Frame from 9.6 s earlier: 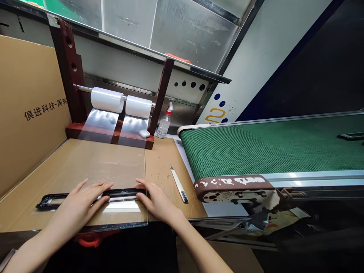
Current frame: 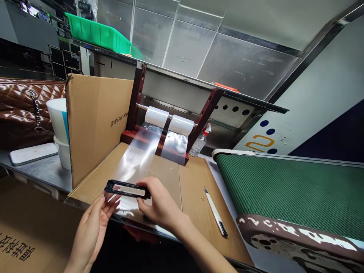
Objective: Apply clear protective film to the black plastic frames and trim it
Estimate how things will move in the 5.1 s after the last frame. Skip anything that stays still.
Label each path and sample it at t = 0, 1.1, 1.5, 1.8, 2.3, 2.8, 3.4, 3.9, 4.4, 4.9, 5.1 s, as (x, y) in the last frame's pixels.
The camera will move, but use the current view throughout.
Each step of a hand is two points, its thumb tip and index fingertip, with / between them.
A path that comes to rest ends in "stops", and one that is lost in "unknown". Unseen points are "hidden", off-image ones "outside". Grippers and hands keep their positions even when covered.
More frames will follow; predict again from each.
black plastic frame: (127, 190) (124, 192) (124, 192) (122, 190) (123, 190) (117, 205) (114, 210) (117, 207) stops
wide clear film strip: (138, 155) (138, 158) (138, 158) (138, 157) (137, 156) (135, 163) (135, 163) (138, 161) stops
narrow clear film strip: (172, 160) (172, 160) (172, 160) (172, 160) (172, 160) (172, 160) (172, 160) (172, 160) (173, 171) stops
left hand: (108, 194)/(110, 191) (106, 197)/(113, 189) (122, 199)/(124, 186) (123, 199)/(116, 187) (125, 198)/(116, 184) (66, 199)/(79, 186) (47, 215)/(61, 205) unknown
right hand: (141, 199)/(136, 187) (138, 201)/(135, 194) (138, 200)/(135, 195) (135, 207)/(135, 197) (138, 200)/(137, 194) (133, 211)/(131, 204) (124, 222)/(124, 211) (179, 226)/(175, 211) (179, 229)/(177, 215) (187, 233)/(186, 220) (186, 234)/(188, 225)

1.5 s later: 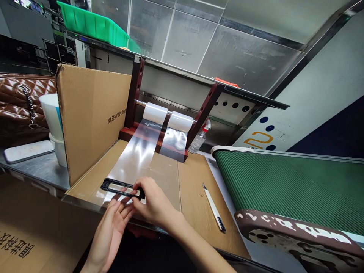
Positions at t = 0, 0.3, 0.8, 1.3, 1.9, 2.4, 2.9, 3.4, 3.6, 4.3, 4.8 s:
black plastic frame: (123, 189) (121, 188) (122, 187) (116, 202) stops
black plastic frame: (159, 217) (159, 217) (159, 217) (159, 217) (159, 217) (161, 216) (163, 212) (169, 213) (168, 217) (163, 219) (158, 219)
narrow clear film strip: (171, 158) (171, 158) (171, 158) (171, 158) (171, 158) (171, 158) (184, 171) stops
left hand: (121, 196)/(123, 184) (122, 197)/(114, 184) (123, 195)/(114, 182) (63, 196)/(77, 183) (44, 213)/(58, 202) unknown
right hand: (137, 197)/(134, 192) (133, 204)/(134, 194) (136, 197)/(135, 191) (132, 208)/(130, 201) (123, 219)/(123, 207) (178, 221)/(174, 208) (178, 225)/(176, 211) (186, 229)/(185, 216) (185, 230)/(187, 221) (179, 233)/(180, 224) (171, 234)/(172, 222)

